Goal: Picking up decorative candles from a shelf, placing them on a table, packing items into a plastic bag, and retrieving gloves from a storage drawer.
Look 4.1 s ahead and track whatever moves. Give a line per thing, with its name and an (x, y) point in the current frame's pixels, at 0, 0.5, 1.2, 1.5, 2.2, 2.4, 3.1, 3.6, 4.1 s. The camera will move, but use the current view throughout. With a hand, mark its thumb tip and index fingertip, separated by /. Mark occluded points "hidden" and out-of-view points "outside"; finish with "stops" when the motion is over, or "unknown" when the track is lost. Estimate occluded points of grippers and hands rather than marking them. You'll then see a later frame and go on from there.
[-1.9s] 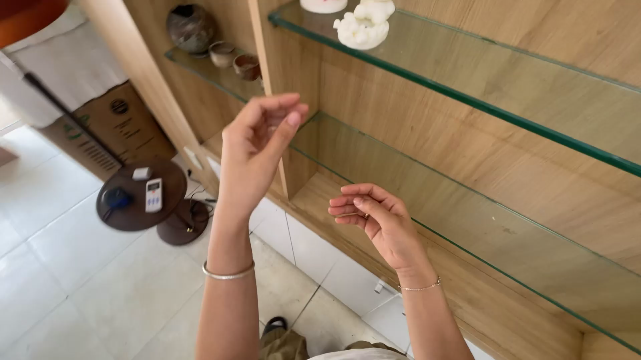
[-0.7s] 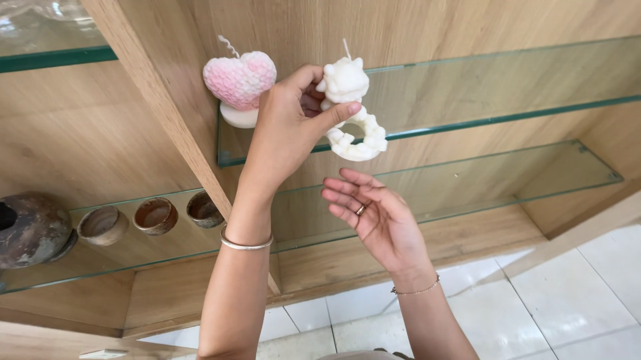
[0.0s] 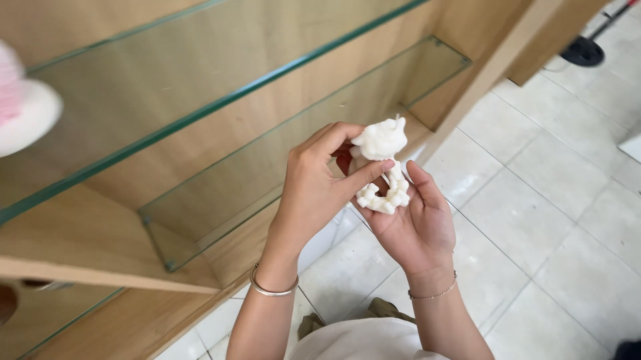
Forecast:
white cat figurine candle with ring base: (382, 165) (573, 150) outside outside outside outside outside outside outside
left hand: (392, 165)/(371, 139) (544, 125)/(551, 116) outside outside outside outside outside outside outside
right hand: (413, 166)/(375, 145) (605, 163)/(558, 137) outside outside outside outside outside outside outside

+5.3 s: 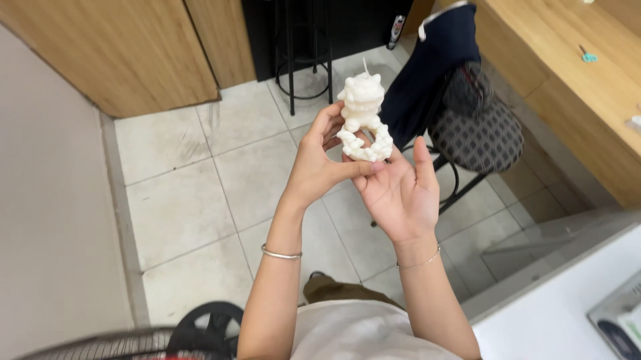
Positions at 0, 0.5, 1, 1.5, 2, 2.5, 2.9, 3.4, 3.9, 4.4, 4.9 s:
white cat figurine candle with ring base: (364, 118) outside outside outside outside outside outside outside outside stops
left hand: (380, 167)/(352, 98) (356, 14)/outside outside outside outside outside outside outside outside outside outside
right hand: (423, 139)/(366, 123) outside outside outside outside outside outside outside outside outside outside

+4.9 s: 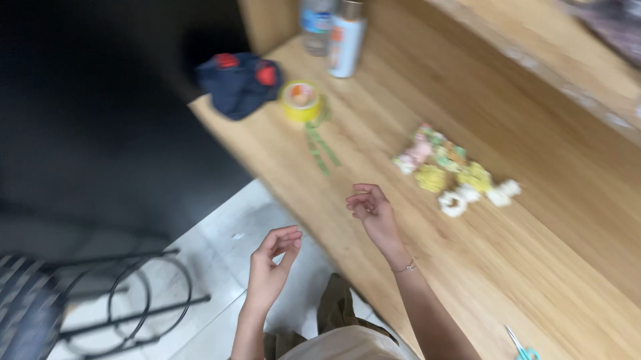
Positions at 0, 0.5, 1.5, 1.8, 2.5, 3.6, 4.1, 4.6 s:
left hand: (297, 243)/(297, 229) outside outside outside unknown
right hand: (356, 204)/(355, 189) (100, 331)/(92, 329) outside outside unknown

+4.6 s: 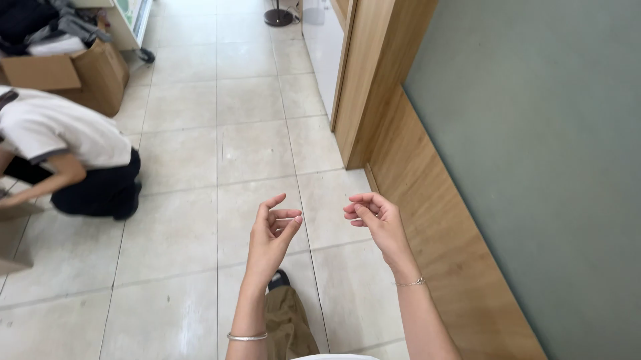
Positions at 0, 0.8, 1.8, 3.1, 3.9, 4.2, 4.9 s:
left hand: (299, 218)/(285, 196) (265, 20)/(261, 13) outside outside outside outside outside
right hand: (357, 204)/(351, 201) (303, 14)/(300, 15) outside outside outside outside outside

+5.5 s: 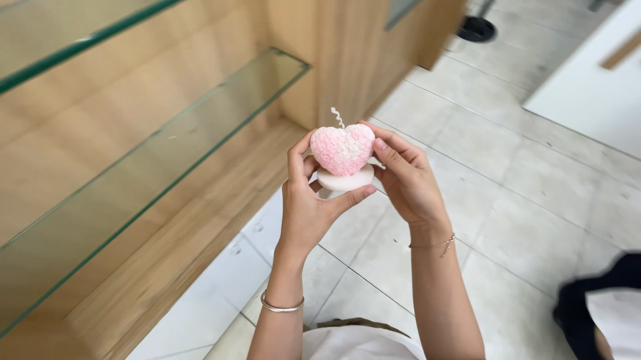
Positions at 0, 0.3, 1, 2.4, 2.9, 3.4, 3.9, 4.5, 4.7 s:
pink heart candle on white base: (343, 156) (414, 106) (458, 66) outside outside outside outside outside outside
left hand: (372, 186)/(320, 131) (436, 124)/(402, 82) (471, 69)/(452, 47) outside outside outside outside outside outside
right hand: (378, 141)/(361, 125) (444, 101)/(426, 92) (481, 66)/(471, 64) outside outside outside outside outside outside

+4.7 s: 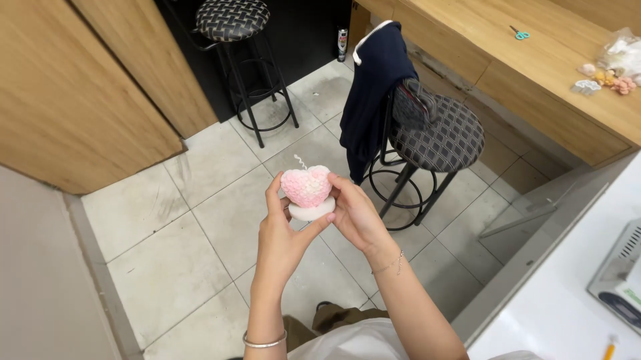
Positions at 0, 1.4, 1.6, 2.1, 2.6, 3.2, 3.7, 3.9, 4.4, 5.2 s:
pink heart candle on white base: (306, 191) outside outside outside outside outside outside stops
small teal scissors: (520, 34) (520, 34) (520, 34) (520, 34) (520, 34) (520, 34) (520, 34) (520, 34) (520, 34) (493, 33)
left hand: (333, 216)/(282, 172) outside outside outside outside outside outside outside outside outside
right hand: (334, 175)/(317, 178) outside outside outside outside outside outside outside (520, 14)/(537, 6) (487, 30)/(495, 35)

